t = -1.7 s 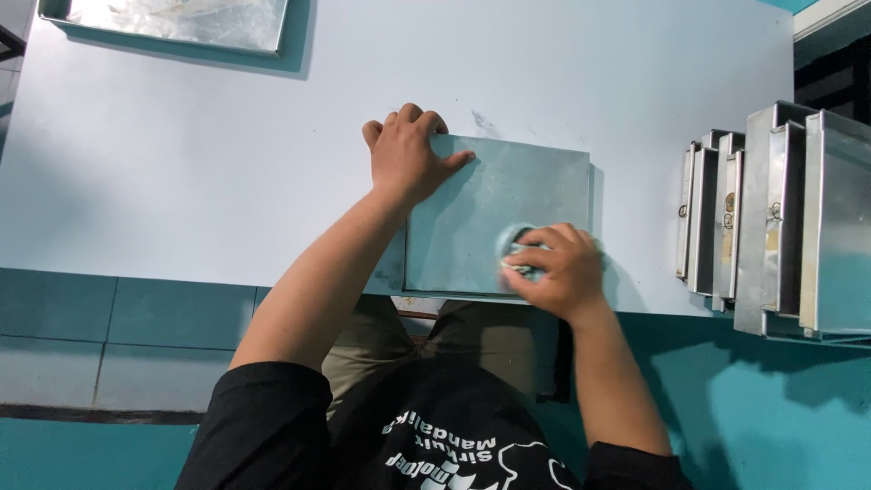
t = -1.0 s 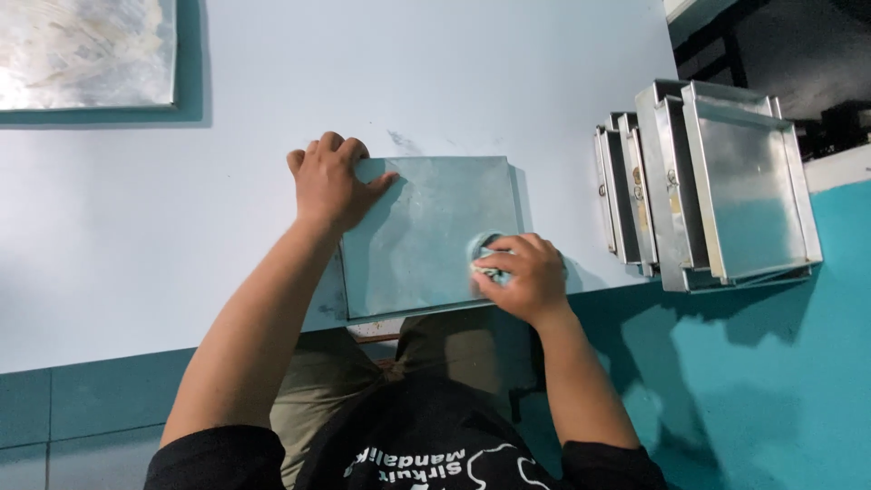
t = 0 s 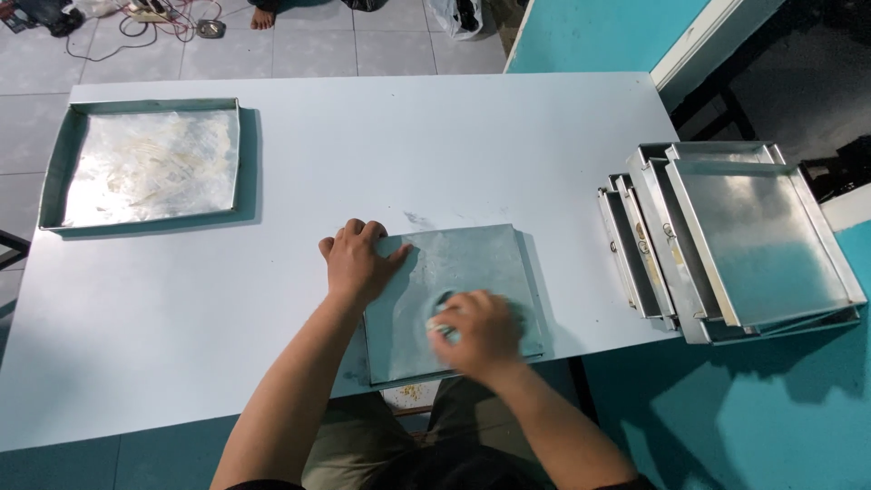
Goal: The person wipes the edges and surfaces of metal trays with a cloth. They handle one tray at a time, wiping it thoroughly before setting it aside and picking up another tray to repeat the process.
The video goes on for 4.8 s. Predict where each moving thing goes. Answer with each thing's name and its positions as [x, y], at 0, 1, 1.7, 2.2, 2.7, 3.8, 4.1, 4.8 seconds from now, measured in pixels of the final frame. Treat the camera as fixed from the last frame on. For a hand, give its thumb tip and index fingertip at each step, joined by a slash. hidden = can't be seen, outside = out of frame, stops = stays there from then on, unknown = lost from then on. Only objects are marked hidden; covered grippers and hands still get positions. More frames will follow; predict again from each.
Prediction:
light blue cloth: [463, 318] [466, 322] [458, 331] [499, 308] [506, 243] [440, 274] [483, 244] [501, 242]
left hand: [406, 250]/[383, 239] [404, 249]/[381, 240] [402, 249]/[379, 240] [400, 245]/[379, 241] [399, 244]/[380, 239] [377, 242]/[381, 242] stops
right hand: [439, 329]/[438, 326] [446, 335]/[447, 328] [438, 348]/[437, 341] [480, 320]/[491, 300] [485, 251]/[499, 232] [429, 293]/[433, 274] [469, 257]/[479, 236] [485, 252]/[499, 231]

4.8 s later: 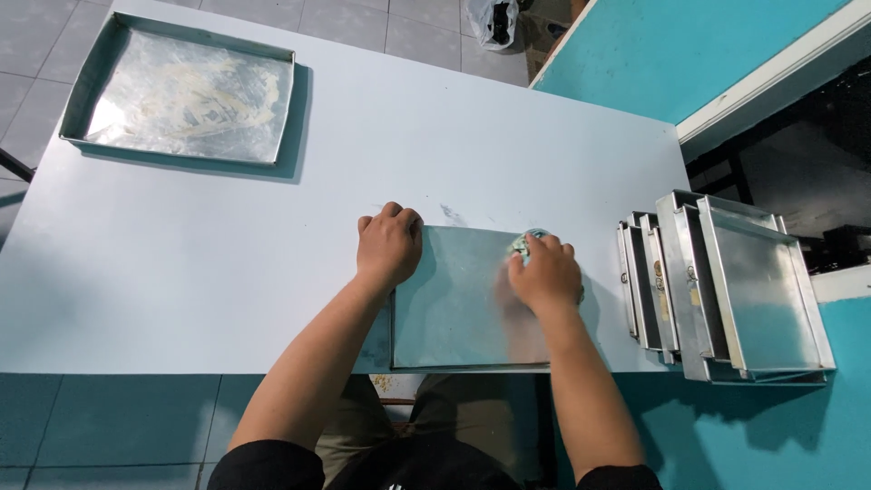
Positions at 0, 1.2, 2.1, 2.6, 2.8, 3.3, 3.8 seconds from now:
clean metal tray: [476, 297] [464, 294] stops
light blue cloth: [531, 252] [508, 260] [419, 263] [406, 223] [410, 270] [421, 258] [411, 232]
left hand: [413, 230]/[417, 230] [429, 361]/[440, 344] [436, 347]/[428, 338] [436, 352]/[432, 340] [435, 356]/[432, 345] [433, 358]/[433, 341] [424, 359]/[434, 341]
right hand: [516, 258]/[529, 241] [486, 260]/[501, 240] [390, 295]/[384, 279] [388, 244]/[382, 220] [388, 296]/[382, 271] [398, 279]/[396, 252] [383, 245]/[383, 224]

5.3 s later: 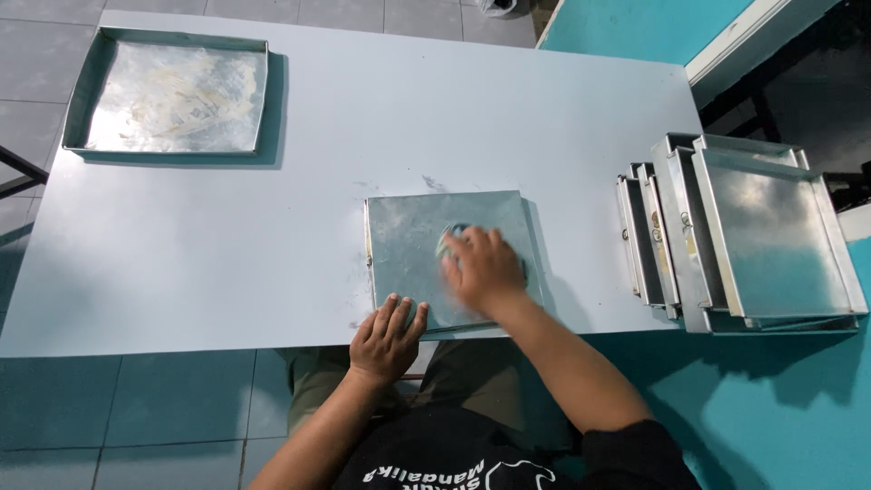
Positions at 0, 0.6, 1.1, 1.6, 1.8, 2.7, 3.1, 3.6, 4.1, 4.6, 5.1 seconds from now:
light blue cloth: [463, 246] [448, 282] [499, 274] [496, 270] [472, 256] [424, 297] [448, 300] [470, 289] [526, 264] [504, 254] [443, 274]
left hand: [418, 324]/[425, 308] [417, 326]/[428, 309] [408, 297]/[403, 276] [394, 231]/[376, 244] [393, 231]/[377, 245] [394, 234]/[375, 231] [388, 235]/[397, 210] stops
right hand: [449, 259]/[447, 240] [434, 303]/[433, 277] [484, 284]/[489, 266] [481, 281]/[486, 264] [451, 270]/[457, 250] [419, 322]/[408, 316] [439, 328]/[425, 319] [458, 308]/[450, 302] [514, 275]/[506, 264] [490, 265]/[487, 254] [424, 294]/[422, 275]

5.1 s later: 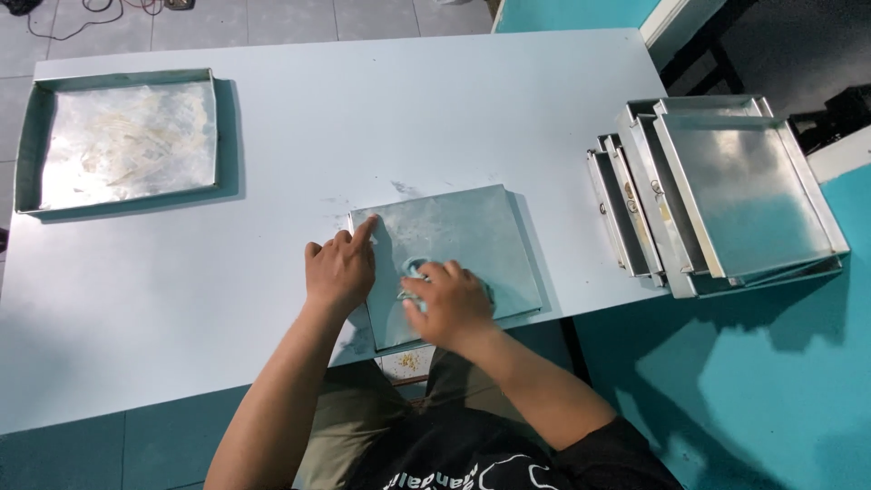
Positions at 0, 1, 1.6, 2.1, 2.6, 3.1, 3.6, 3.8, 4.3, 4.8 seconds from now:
clean metal tray: [444, 265] [441, 271] [442, 274] [443, 273] [444, 272] [445, 273] [450, 272] [447, 273] [447, 277] [446, 310]
light blue cloth: [427, 280] [508, 243] [485, 224] [499, 241] [485, 252] [477, 264] [415, 254] [462, 211] [569, 248] [569, 248]
left hand: [365, 244]/[372, 224] [359, 246]/[372, 227] [358, 248]/[372, 228] [359, 249]/[373, 229] [360, 250]/[374, 230] [358, 252]/[373, 232] [357, 254]/[365, 220] [355, 255]/[358, 220] [359, 259]/[352, 230] [366, 369]/[374, 345]
right hand: [411, 304]/[406, 285] [486, 253]/[493, 234] [468, 235]/[472, 216] [488, 256]/[490, 234] [474, 269]/[475, 251] [468, 280]/[465, 259] [400, 275]/[394, 256] [446, 226]/[447, 207] [540, 275]/[552, 249] [522, 338]/[505, 316]

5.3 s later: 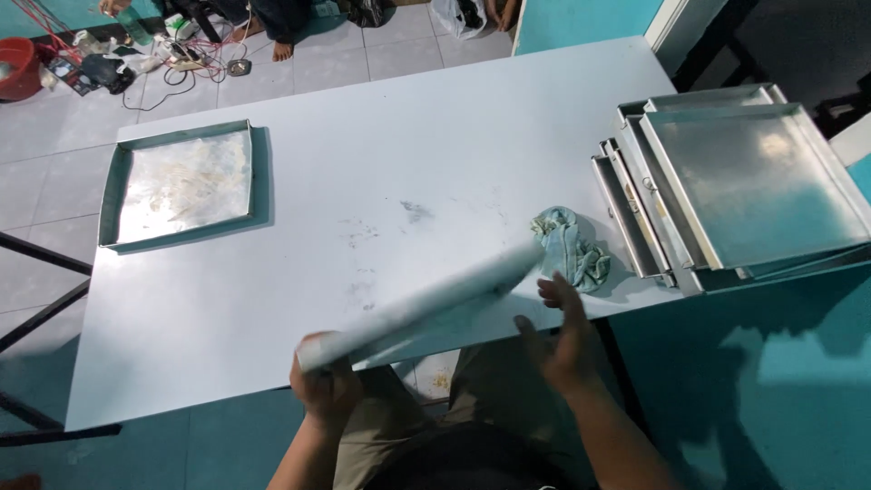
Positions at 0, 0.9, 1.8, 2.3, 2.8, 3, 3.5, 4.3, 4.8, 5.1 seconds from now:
clean metal tray: [429, 308] [471, 230] [775, 168] [778, 163] stops
light blue cloth: [572, 249] [572, 249] [572, 249] [572, 249] [572, 249] [572, 249] [562, 246] [557, 244] [535, 217] [468, 228]
metal tray with yellowish residue: [180, 184] [180, 184] [180, 184] [180, 184] [180, 184] [178, 186] [283, 245] [423, 285] stops
left hand: [331, 348]/[334, 341] [410, 318]/[410, 286] [707, 287]/[699, 249] [593, 327]/[590, 246] [295, 240]/[267, 214] [244, 237]/[224, 209] [363, 272]/[368, 272] [395, 291]/[377, 267] [353, 292]/[337, 266] [351, 292]/[344, 265]
right hand: [519, 321]/[553, 277] [494, 345]/[487, 344] [757, 289]/[758, 278] unknown

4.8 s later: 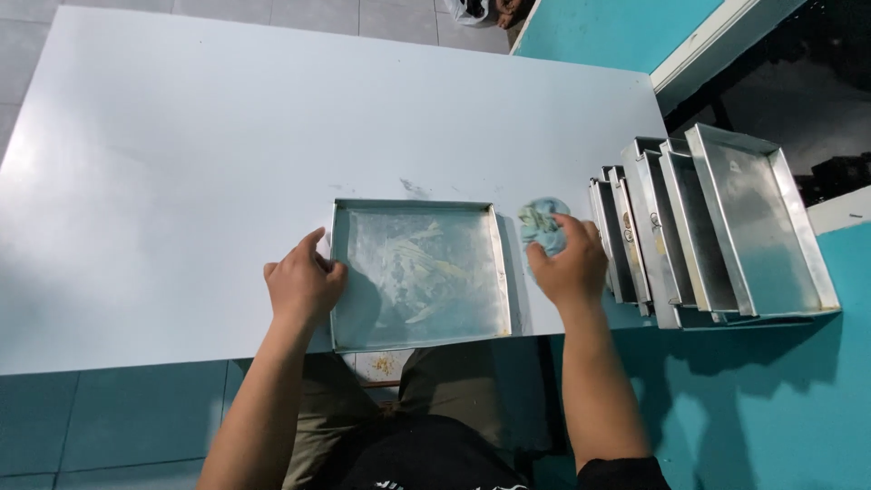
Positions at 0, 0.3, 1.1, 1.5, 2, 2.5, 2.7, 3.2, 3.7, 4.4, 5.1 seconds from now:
light blue cloth: [544, 227] [469, 223] [468, 214] [415, 215] [461, 220] [377, 221] [423, 220] [375, 224] [348, 230] [354, 243] [365, 248]
right hand: [536, 248]/[552, 224] [463, 247]/[476, 220] [459, 229]/[478, 214] [409, 234]/[420, 214] [456, 231]/[469, 215] [377, 238]/[384, 220] [422, 237]/[431, 219] [382, 242]/[382, 222] [358, 252]/[345, 225] [368, 260]/[343, 236] [366, 261]/[341, 239]

